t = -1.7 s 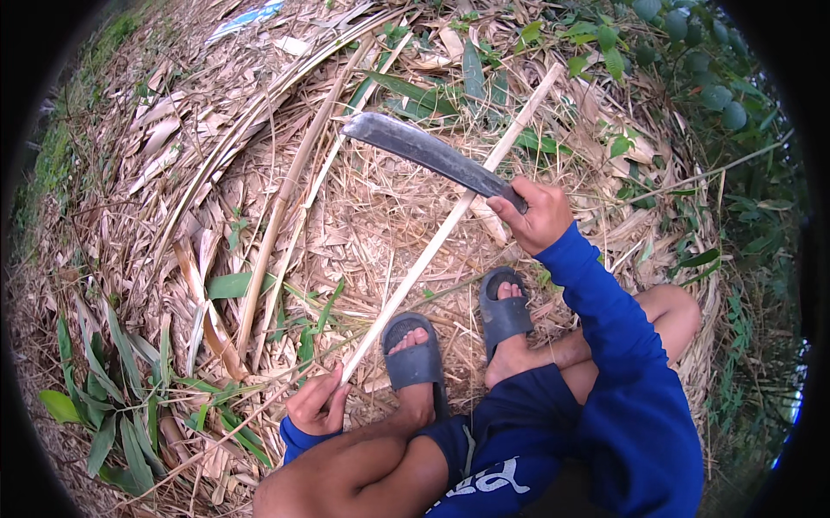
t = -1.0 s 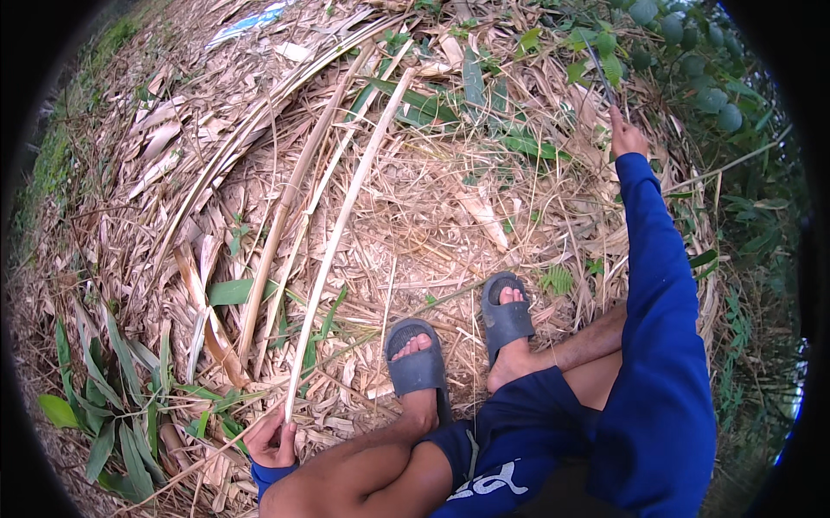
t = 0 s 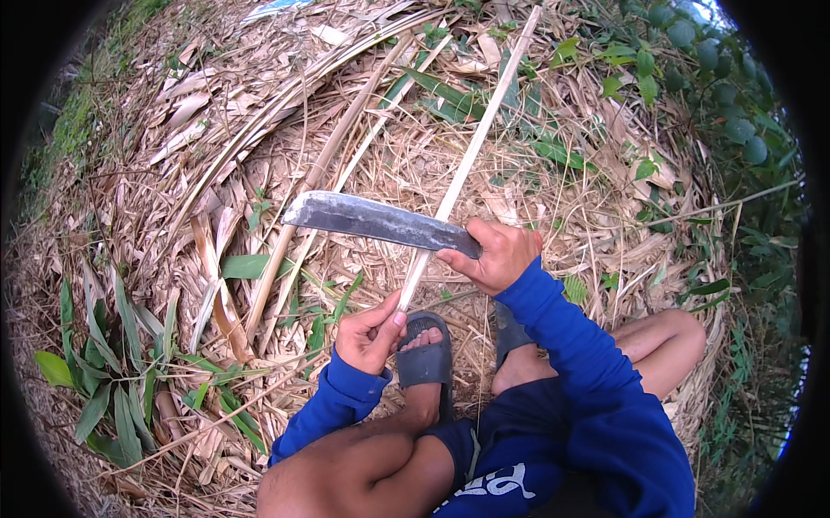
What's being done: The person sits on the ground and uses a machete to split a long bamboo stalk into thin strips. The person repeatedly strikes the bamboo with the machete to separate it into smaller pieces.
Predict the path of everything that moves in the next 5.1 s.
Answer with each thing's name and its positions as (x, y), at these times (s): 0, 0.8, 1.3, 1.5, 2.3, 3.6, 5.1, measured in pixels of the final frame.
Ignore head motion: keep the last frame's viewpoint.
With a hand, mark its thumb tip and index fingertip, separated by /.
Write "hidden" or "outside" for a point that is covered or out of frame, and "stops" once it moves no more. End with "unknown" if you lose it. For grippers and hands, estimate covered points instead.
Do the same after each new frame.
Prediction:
machete with dark blade and wooden handle: (409, 229) (486, 130) (453, 180) (440, 185) (482, 179) (385, 296) (393, 252)
thin pale bamboo strip: (469, 155) (436, 226) (422, 216) (452, 235) (455, 249) (482, 167) (481, 152)
left hand: (398, 319)/(401, 293) (328, 403)/(333, 381) (336, 393)/(336, 371) (342, 403)/(342, 380) (332, 415)/(333, 393) (407, 306)/(413, 307) (402, 297)/(420, 289)
right hand: (444, 246)/(479, 240) (534, 160)/(555, 175) (508, 219)/(532, 220) (480, 227)/(508, 220) (522, 204)/(549, 195) (419, 312)/(458, 286) (446, 288)/(477, 282)

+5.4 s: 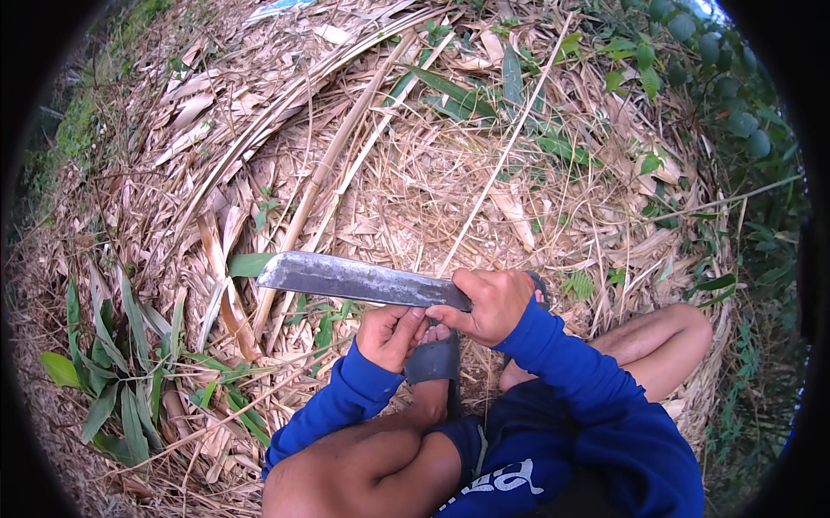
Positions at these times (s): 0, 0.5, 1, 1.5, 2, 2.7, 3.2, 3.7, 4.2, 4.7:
machete with dark blade and wooden handle: (389, 286) (395, 315) (526, 129) (392, 287) (422, 232) (559, 133) (386, 292) (430, 223) (587, 103) (420, 222)
thin pale bamboo strip: (501, 163) (493, 181) (441, 273) (464, 198) (433, 216) (344, 218) (460, 159) (466, 188) (371, 240) (460, 203)
left hand: (418, 309)/(428, 324) (395, 336)/(411, 343) (328, 419)/(345, 409) (361, 361)/(378, 347) (339, 387)/(357, 373) (305, 401)/(307, 383) (397, 310)/(398, 313) (383, 350)/(386, 324) (319, 414)/(321, 393) (360, 372)/(362, 349)
right hand: (429, 314)/(468, 296) (428, 330)/(466, 298) (547, 177)/(564, 199) (423, 309)/(460, 289) (454, 265)/(489, 252) (569, 166)/(573, 183) (416, 311)/(449, 291) (463, 246)/(496, 237) (588, 142)/(591, 160) (457, 242)/(490, 235)

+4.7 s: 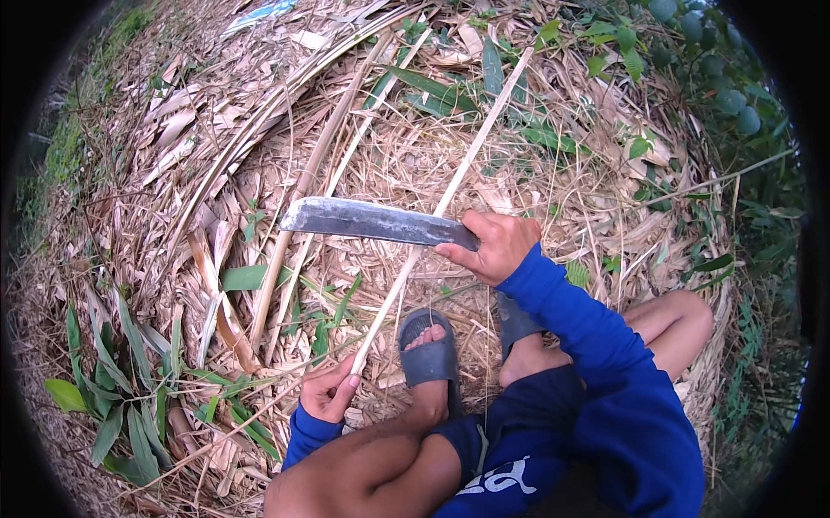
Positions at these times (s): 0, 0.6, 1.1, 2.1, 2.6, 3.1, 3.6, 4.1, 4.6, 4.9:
machete with dark blade and wooden handle: (402, 227) (433, 200) (572, 86) (372, 295) (389, 276) (456, 173) (412, 251) (397, 274) (555, 106) (404, 215)
thin pale bamboo strip: (444, 203) (435, 239) (359, 267) (434, 160) (431, 165) (410, 219) (425, 225) (438, 219) (404, 244) (408, 231)
left hand: (355, 381)/(356, 358) (343, 415)/(346, 392) (315, 441)/(312, 420) (392, 326)/(396, 324) (383, 338)/(381, 310) (343, 397)/(343, 370) (354, 406)/(352, 384) (352, 407)/(352, 382) (321, 438)/(320, 417) (326, 433)/(329, 416)
right hand: (441, 245)/(475, 234) (468, 222)/(502, 209) (584, 118)/(592, 139) (406, 314)/(443, 284) (423, 293)/(457, 262) (493, 202)/(514, 208) (454, 270)/(485, 259) (436, 286)/(472, 269) (560, 144)/(564, 166) (456, 248)/(487, 237)

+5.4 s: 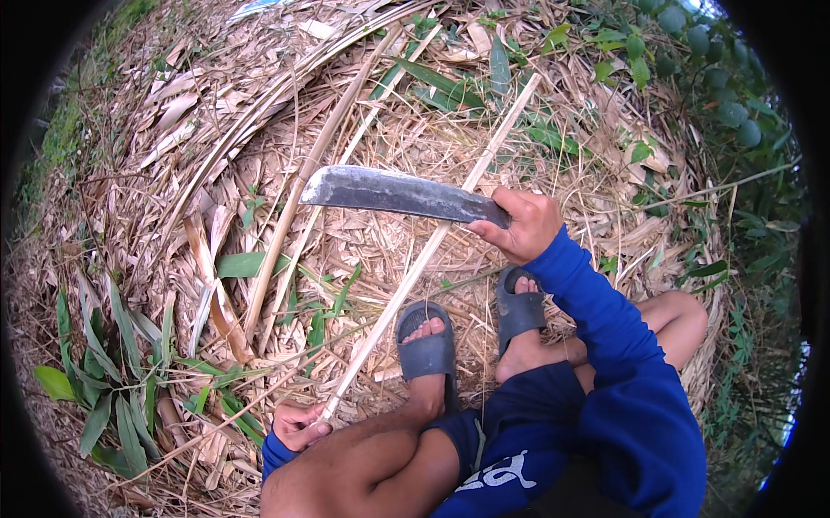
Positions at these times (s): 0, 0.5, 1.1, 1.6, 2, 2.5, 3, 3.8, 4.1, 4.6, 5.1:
machete with dark blade and wooden handle: (425, 199) (455, 167) (530, 127) (514, 141) (496, 172) (421, 172) (470, 157) (371, 238) (382, 243) (406, 241) (484, 151)
thin pale bamboo strip: (436, 240) (416, 256) (372, 268) (184, 164) (67, 291) (342, 236) (425, 227) (452, 155) (448, 168) (418, 220) (368, 283)
left hand: (325, 427)/(326, 406) (315, 439)/(318, 420) (293, 457)/(294, 437) (191, 341)/(176, 321) unknown
right hand: (467, 229)/(502, 213) (490, 197)/(520, 192) (550, 154)/(567, 165) (530, 199)/(547, 217) (538, 226)/(495, 246) (475, 219)/(414, 210) (513, 173)/(446, 184) (404, 265)/(445, 244) (410, 263)/(448, 238) (433, 255)/(463, 228) (508, 168)/(533, 180)

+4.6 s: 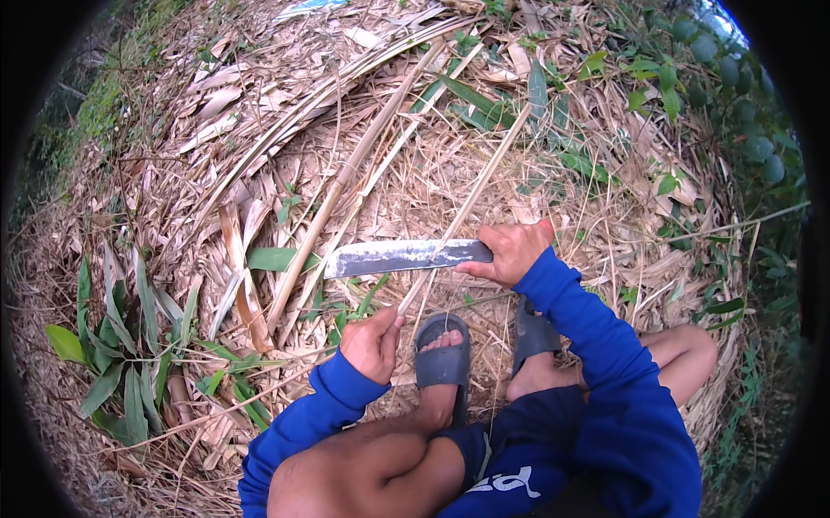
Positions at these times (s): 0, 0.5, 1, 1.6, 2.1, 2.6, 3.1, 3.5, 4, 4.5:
machete with dark blade and wooden handle: (434, 254) (516, 173) (507, 185) (402, 258) (514, 154) (596, 133) (387, 280) (403, 275) (422, 233) (414, 271)
thin pale bamboo strip: (447, 234) (393, 290) (413, 218) (468, 192) (449, 265) (353, 237) (455, 177) (452, 201) (455, 211) (465, 220)
left hand: (395, 320)/(398, 326) (337, 379)/(340, 386) (378, 318)/(386, 306) (417, 298)/(426, 294) (382, 361)/(391, 344) (325, 354)/(328, 337) (400, 312)/(399, 299) (389, 332)/(391, 311) (391, 341)/(392, 320) (387, 352)/(389, 328)
right hand: (459, 269)/(490, 246) (538, 191)/(561, 205) (535, 222)/(550, 234) (432, 292)/(473, 271) (541, 188)/(564, 202) (598, 159)/(605, 180) (426, 303)/(462, 285) (441, 286)/(482, 269) (472, 262)/(506, 257) (452, 290)/(494, 268)

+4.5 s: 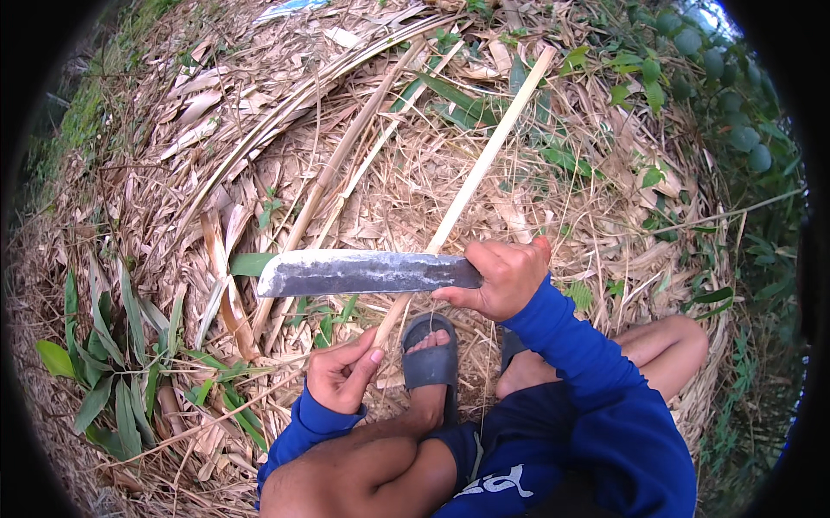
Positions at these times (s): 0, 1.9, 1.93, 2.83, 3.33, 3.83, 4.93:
machete with dark blade and wooden handle: (399, 272) (421, 218) (424, 222) (476, 203) (576, 135) (410, 266) (392, 289)
thin pale bamboo strip: (450, 219) (442, 221) (440, 224) (397, 291) (327, 300) (428, 228) (438, 244)
left hand: (375, 354)/(376, 330) (381, 339)/(400, 330) (378, 342)/(397, 334) (331, 408)/(349, 402) (284, 427)/(304, 421) (367, 350)/(384, 343) (368, 363)/(379, 357)
right hand: (438, 290)/(480, 266) (451, 256)/(488, 240) (457, 250)/(493, 237) (504, 222)/(528, 213) (589, 167)/(599, 188) (444, 288)/(480, 279) (423, 308)/(458, 289)

